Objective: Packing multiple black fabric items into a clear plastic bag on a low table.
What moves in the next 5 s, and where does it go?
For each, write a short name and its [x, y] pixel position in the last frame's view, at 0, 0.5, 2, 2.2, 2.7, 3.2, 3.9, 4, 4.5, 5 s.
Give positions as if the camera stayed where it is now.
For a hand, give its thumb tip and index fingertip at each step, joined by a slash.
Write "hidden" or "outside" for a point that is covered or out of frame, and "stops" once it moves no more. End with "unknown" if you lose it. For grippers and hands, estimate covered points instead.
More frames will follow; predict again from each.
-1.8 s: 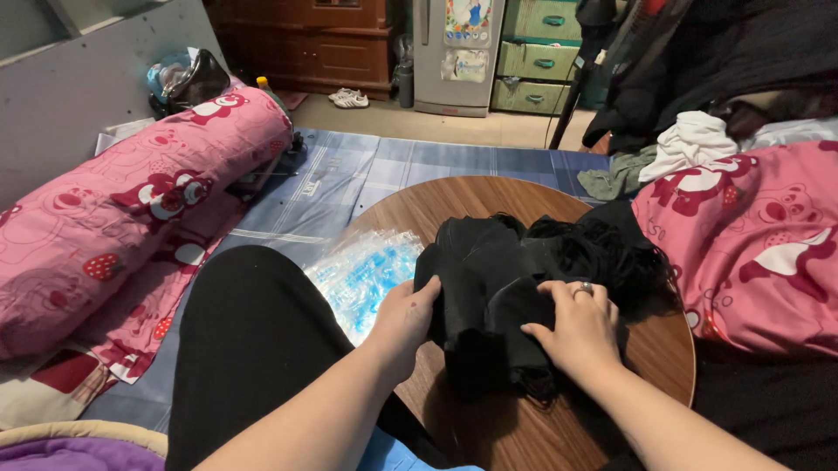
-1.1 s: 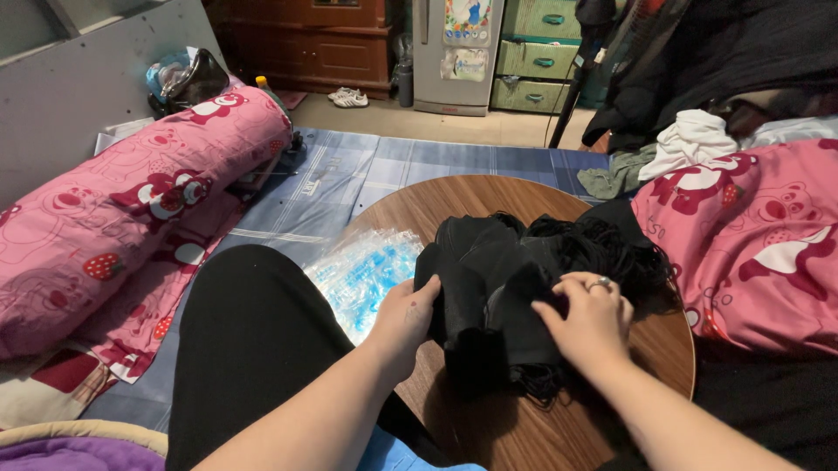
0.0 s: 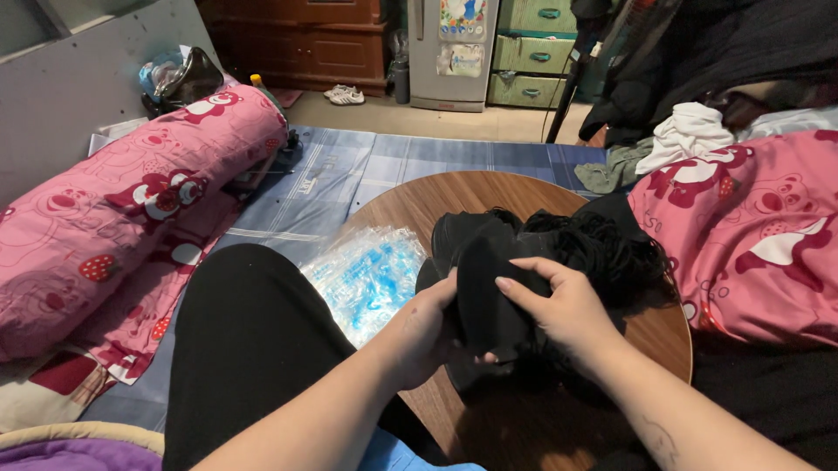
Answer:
stack of black face masks: [461, 304] [479, 304] [463, 272] [463, 272] [442, 269] [443, 271] [446, 275] stops
black face mask: [519, 320] [519, 320] [519, 320] [519, 320] [519, 320] [519, 310] [533, 283] [544, 275] [553, 248] [494, 283]
left hand: [471, 265]/[494, 289] [444, 255]/[495, 275] [439, 260]/[448, 281] [440, 258]/[447, 278] [426, 256]/[436, 275] [423, 262]/[436, 282] [427, 264]/[433, 282] [429, 263]/[432, 282] [437, 265]/[440, 285] [473, 271]/[475, 295]
right hand: [501, 284]/[506, 262] [501, 282]/[504, 264] [515, 285]/[518, 269] [515, 288]/[518, 273] [516, 305]/[527, 285] [525, 331]/[543, 285] [558, 277]/[574, 269] [563, 270]/[579, 264] [575, 238]/[575, 234] [511, 262]/[505, 256]

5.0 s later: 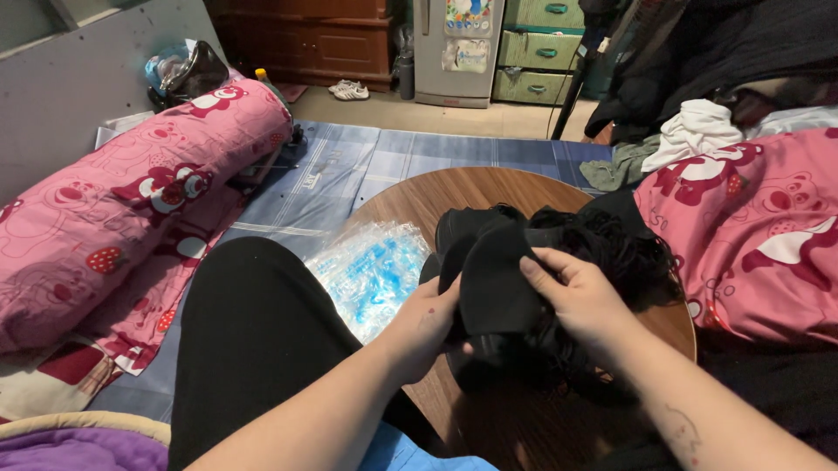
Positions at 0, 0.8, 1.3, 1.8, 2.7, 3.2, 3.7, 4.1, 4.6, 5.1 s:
stack of black face masks: [454, 275] [478, 299] [488, 294] [487, 295] [488, 300] [466, 272] [435, 264] [435, 267] [438, 270] [440, 272]
black face mask: [520, 315] [520, 315] [520, 315] [520, 315] [520, 315] [520, 315] [520, 315] [517, 308] [526, 298] [548, 275]
left hand: [477, 267]/[479, 291] [440, 246]/[481, 285] [503, 283]/[495, 305] [490, 288]/[492, 302] [485, 276]/[498, 310] [442, 251]/[449, 280] [411, 247]/[420, 269] [419, 249]/[428, 274] [418, 255]/[428, 278] [427, 256]/[436, 283]
right hand: [516, 258]/[510, 252] [503, 275]/[507, 249] [500, 277]/[505, 248] [504, 281]/[506, 251] [510, 285]/[498, 265] [519, 286]/[519, 274] [507, 333]/[520, 284] [522, 334]/[544, 276] [546, 300]/[562, 277] [576, 266]/[587, 262]

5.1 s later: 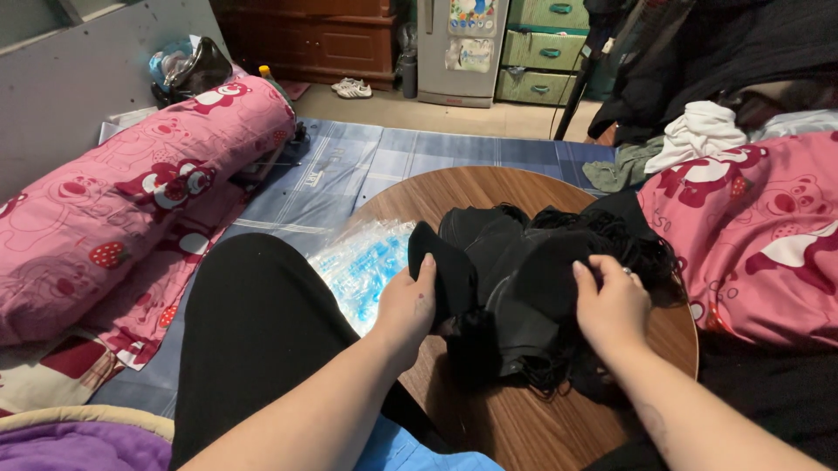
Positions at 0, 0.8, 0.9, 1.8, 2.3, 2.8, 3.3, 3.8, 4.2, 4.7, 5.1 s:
stack of black face masks: [444, 271] [455, 270] [454, 274] [483, 302] [493, 302] [489, 300] [486, 295] [463, 269] [433, 265] stops
black face mask: [553, 275] [503, 280] [498, 286] [493, 297] [495, 298] hidden hidden hidden hidden hidden hidden
black face mask: [524, 334] [524, 334] [524, 334] [524, 334] [524, 334] [524, 334] [524, 334] [524, 334] [524, 334] [520, 311] [528, 299]
left hand: [431, 254]/[440, 282] [466, 262]/[469, 291] [477, 260]/[478, 294] [447, 253]/[504, 283] [493, 286]/[498, 309] [489, 286]/[498, 306] [495, 278]/[489, 303] [443, 257]/[450, 283] [414, 251]/[423, 273] [417, 253]/[432, 278] [420, 254]/[433, 277]
right hand: [579, 266]/[590, 263] [523, 258]/[529, 249] [517, 266]/[524, 254] [506, 278]/[508, 265] [507, 280]/[507, 263] [509, 286]/[504, 268] [501, 286]/[500, 253] [510, 298]/[518, 279] [509, 330]/[534, 282] [532, 318]/[551, 273] [549, 292]/[563, 280]

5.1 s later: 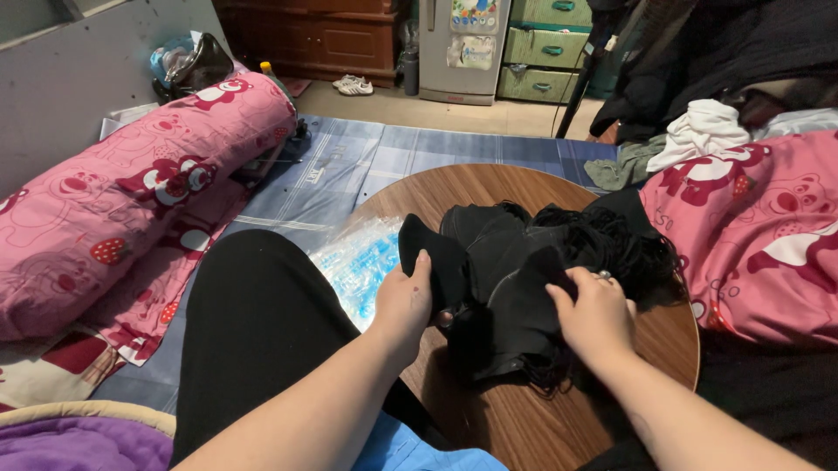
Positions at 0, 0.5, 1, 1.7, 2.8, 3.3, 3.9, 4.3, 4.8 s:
stack of black face masks: [436, 263] [436, 264] [445, 270] [480, 295] [489, 295] [474, 275] [428, 260] [430, 262] [438, 265]
black face mask: [532, 297] [548, 272] [522, 250] [492, 289] [491, 292] hidden hidden hidden hidden
black face mask: hidden [518, 325] [518, 325] [518, 325] [518, 325] [518, 325] [518, 325] [517, 312] [524, 308]
left hand: [422, 251]/[435, 275] [423, 252]/[433, 275] [436, 257]/[444, 283] [439, 244]/[508, 274] [485, 270]/[494, 300] [463, 247]/[467, 273] [412, 244]/[417, 266] [412, 247]/[415, 268] [421, 251]/[426, 270]
right hand: [551, 290]/[565, 278] [563, 269]/[572, 268] [556, 253]/[553, 256] [515, 275]/[516, 254] [511, 283]/[505, 263] [509, 296]/[517, 270] [515, 317]/[530, 286] [513, 329]/[532, 283] [531, 319]/[542, 291]

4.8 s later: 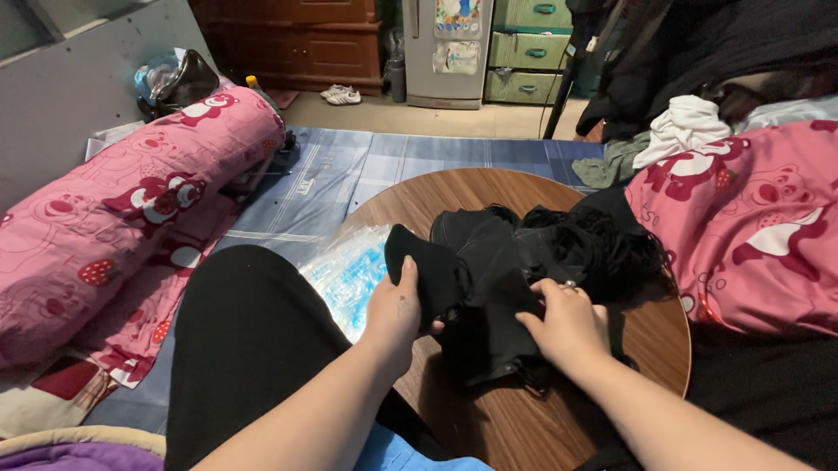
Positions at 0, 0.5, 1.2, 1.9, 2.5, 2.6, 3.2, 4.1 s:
stack of black face masks: [427, 271] [431, 276] [464, 300] [479, 296] [471, 283] [456, 274] [407, 266] [410, 265]
black face mask: [515, 310] [531, 261] [480, 290] [481, 292] hidden hidden hidden hidden
left hand: [409, 258]/[416, 276] [415, 262]/[424, 284] [429, 249]/[489, 273] [479, 283]/[484, 299] [470, 266]/[469, 290] [443, 256]/[445, 281] [394, 249]/[399, 270] [397, 252]/[401, 273]
right hand: [523, 320]/[533, 292] [555, 257]/[559, 251] [499, 280]/[495, 252] [500, 279]/[504, 254] [498, 304]/[503, 283] [518, 291]/[521, 278] [524, 311]/[529, 285] [491, 343]/[505, 310]

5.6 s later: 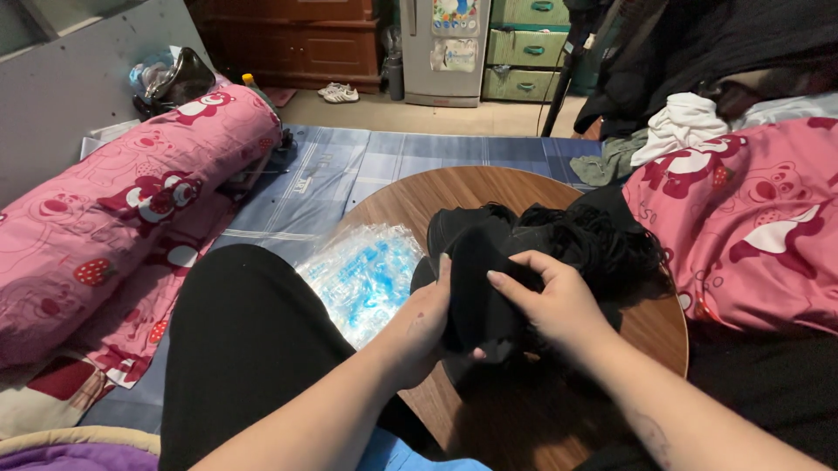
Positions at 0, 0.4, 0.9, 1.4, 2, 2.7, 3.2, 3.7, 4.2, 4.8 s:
stack of black face masks: [469, 298] [476, 297] [474, 296] [450, 266] [382, 253] [381, 253] [384, 255] [385, 258] [424, 270] [443, 302]
black face mask: hidden hidden hidden hidden [475, 353] [476, 334] [476, 351] [479, 322] [503, 274] [462, 265]
left hand: [452, 254]/[477, 287] [448, 248]/[482, 289] [485, 280]/[482, 297] [442, 247]/[446, 278] [363, 238]/[383, 251] [363, 240]/[383, 253] [364, 242]/[388, 256] [369, 237]/[378, 261] [415, 257]/[418, 282] [429, 251]/[453, 282]
right hand: [493, 278]/[498, 269] [487, 284]/[494, 272] [490, 280]/[494, 262] [509, 281]/[512, 261] [493, 388]/[479, 317] [517, 342]/[500, 338] [473, 380]/[477, 327] [502, 320]/[498, 305] [520, 268]/[514, 249] [487, 306]/[453, 282]

